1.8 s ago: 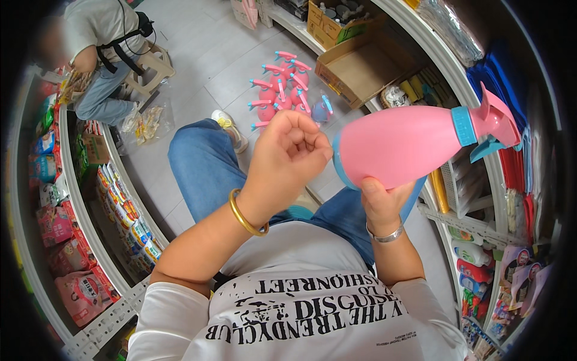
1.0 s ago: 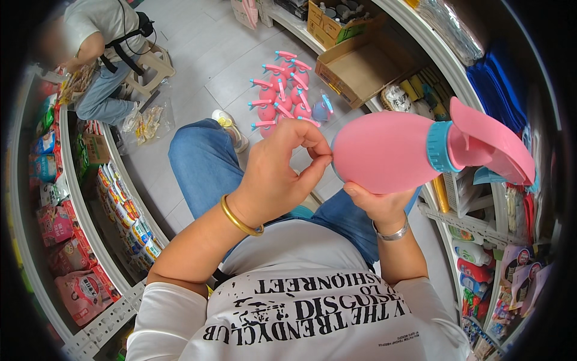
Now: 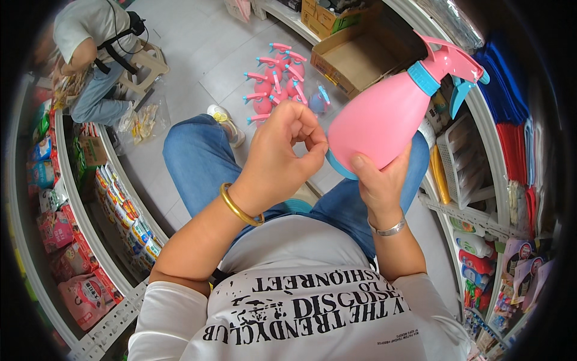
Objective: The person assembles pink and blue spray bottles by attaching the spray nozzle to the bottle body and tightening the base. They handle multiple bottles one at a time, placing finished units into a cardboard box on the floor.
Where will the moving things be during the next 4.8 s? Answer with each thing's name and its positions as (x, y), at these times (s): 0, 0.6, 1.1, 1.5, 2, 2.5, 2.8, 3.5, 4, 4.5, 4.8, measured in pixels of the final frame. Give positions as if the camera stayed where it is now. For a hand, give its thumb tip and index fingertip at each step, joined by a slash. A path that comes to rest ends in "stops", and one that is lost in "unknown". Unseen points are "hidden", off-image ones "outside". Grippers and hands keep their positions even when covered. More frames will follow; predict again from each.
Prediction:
pink spray bottle with blue base: (389, 116) (396, 119) (365, 114) (317, 119) (290, 107) (300, 103) (295, 105) (284, 100) (292, 96) (266, 105) (282, 96)
left hand: (325, 147)/(312, 126) (319, 149)/(316, 130) (319, 143)/(317, 97) (333, 183)/(330, 108) (324, 173)/(307, 96) (327, 171)/(299, 100) (323, 185)/(285, 98) (305, 147)/(295, 90) (319, 163)/(287, 94) (314, 170)/(278, 88) (291, 121)/(294, 87)
right hand: (351, 152)/(383, 113) (350, 153)/(392, 116) (402, 138)/(353, 112) (358, 123)/(342, 127) (349, 166)/(366, 150) (347, 160)/(353, 158) (343, 160)/(352, 151) (339, 152)/(354, 144) (340, 157)/(349, 146) (334, 146)/(341, 132) (334, 146)/(340, 138)

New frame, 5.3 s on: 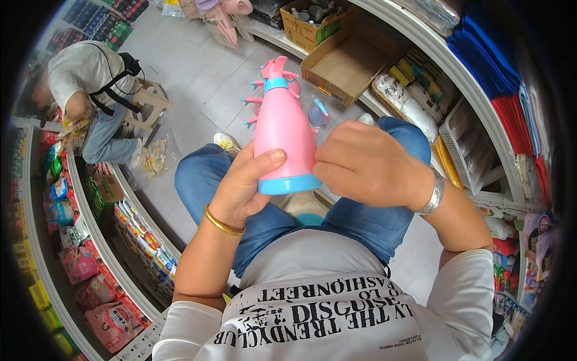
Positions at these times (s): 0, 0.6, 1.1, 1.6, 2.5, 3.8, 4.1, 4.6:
pink spray bottle with blue base: (284, 134) (265, 125) (258, 129) (265, 130) (274, 130) (240, 139) (250, 135) (266, 134)
left hand: (279, 151)/(294, 131) (284, 165)/(275, 117) (276, 165)/(269, 109) (248, 145)/(281, 112) (278, 154)/(288, 120) (266, 175)/(250, 123) (272, 172)/(251, 125) (293, 170)/(269, 125)
right hand: (332, 175)/(323, 169) (323, 168)/(323, 162) (318, 161)/(320, 146) (317, 157)/(317, 149) (330, 166)/(328, 163) (318, 164)/(319, 167) (316, 169)/(316, 161) (324, 172)/(326, 169)

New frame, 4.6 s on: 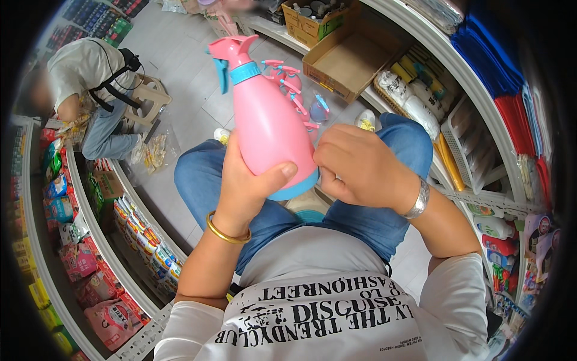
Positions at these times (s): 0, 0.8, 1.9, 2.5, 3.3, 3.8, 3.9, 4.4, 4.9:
pink spray bottle with blue base: (268, 128) (247, 124) (250, 134) (260, 124) (252, 127) (277, 128) (278, 128) (288, 135) (287, 133)
left hand: (295, 166)/(271, 120) (251, 153)/(264, 105) (288, 193)/(243, 115) (257, 144)/(269, 119) (288, 182)/(246, 116) (262, 139)/(289, 123) (266, 139)/(292, 123) (278, 143)/(299, 132) (282, 148)/(295, 131)
right hand: (326, 168)/(329, 164) (329, 141)/(326, 140) (313, 170)/(313, 167) (314, 163)/(315, 157) (310, 167)/(310, 165) (327, 160)/(323, 153) (328, 164)/(324, 156) (342, 184)/(333, 173) (331, 180)/(330, 178)

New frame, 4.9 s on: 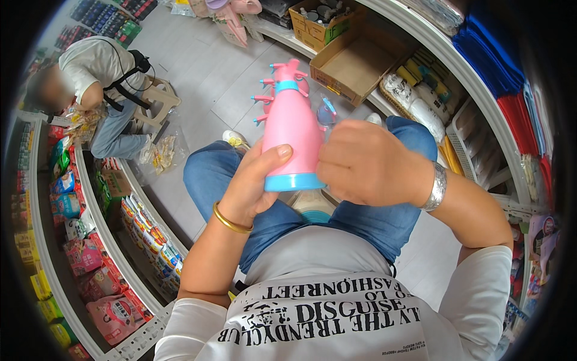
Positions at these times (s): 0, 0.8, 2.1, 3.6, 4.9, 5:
pink spray bottle with blue base: (292, 132) (273, 150) (254, 128) (262, 130) (297, 122) (299, 120)
left hand: (287, 145)/(300, 130) (301, 182)/(246, 128) (240, 149)/(268, 117) (221, 129)/(273, 111) (320, 162)/(290, 128) (320, 162)/(285, 122)
right hand: (335, 176)/(334, 174) (311, 159)/(317, 160) (305, 147)/(305, 140) (311, 147)/(312, 126) (296, 146)/(309, 116) (292, 153)/(309, 116)

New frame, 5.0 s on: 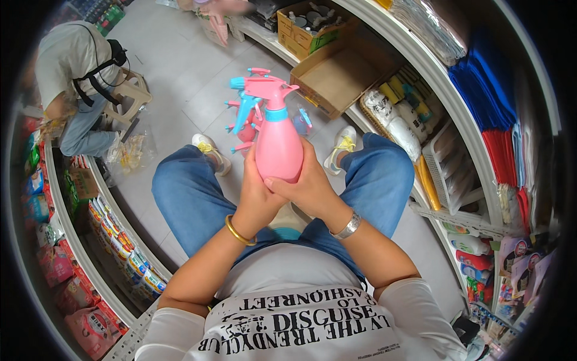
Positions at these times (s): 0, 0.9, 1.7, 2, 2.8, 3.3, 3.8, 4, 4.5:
pink spray bottle with blue base: (278, 143) (372, 57) (365, 61) (344, 52) stops
blue spray bottle in plastic wrap: hidden (299, 119) (299, 119) (299, 119) (306, 118) (281, 63) (291, 88) (333, 70) (352, 70)
left hand: (296, 187)/(262, 142) (292, 106)/(289, 96) (263, 88)/(261, 83) (241, 68)/(248, 69) (261, 77)/(259, 83) (267, 75)/(269, 79) (270, 86)/(271, 85) (268, 63)/(258, 67) (273, 71)/(265, 72)
right hand: (268, 179)/(289, 137) (374, 75)/(387, 63) (371, 67)/(378, 60) (327, 73)/(327, 74) (320, 116)/(326, 114) (269, 113)/(266, 90) (315, 104)/(301, 71) (350, 85)/(348, 59) (358, 85)/(362, 67)

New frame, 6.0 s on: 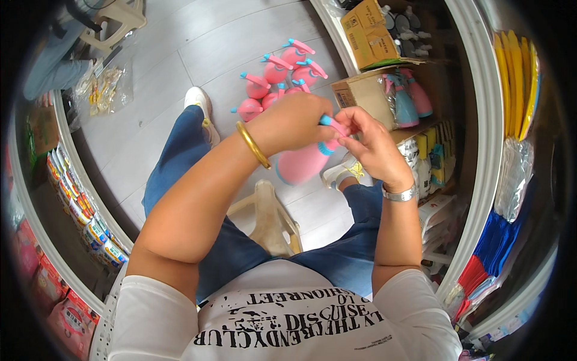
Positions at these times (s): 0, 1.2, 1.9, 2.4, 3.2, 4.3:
pink spray bottle with blue base: (307, 158) (328, 135) (370, 112) (375, 117) stops
pink spray bottle with blue base: (298, 121) (298, 121) (298, 121) (298, 121) (297, 120) (351, 138)
left hand: (334, 135)/(323, 122) (322, 98)/(309, 102) (347, 81)/(330, 88) (350, 76)/(337, 88) (321, 63)/(320, 74) (349, 105)/(345, 111)
right hand: (342, 139)/(338, 123) (361, 150)/(372, 132) (364, 123)/(379, 106) (360, 111)/(369, 99) (301, 125)/(314, 115) (349, 141)/(376, 114)

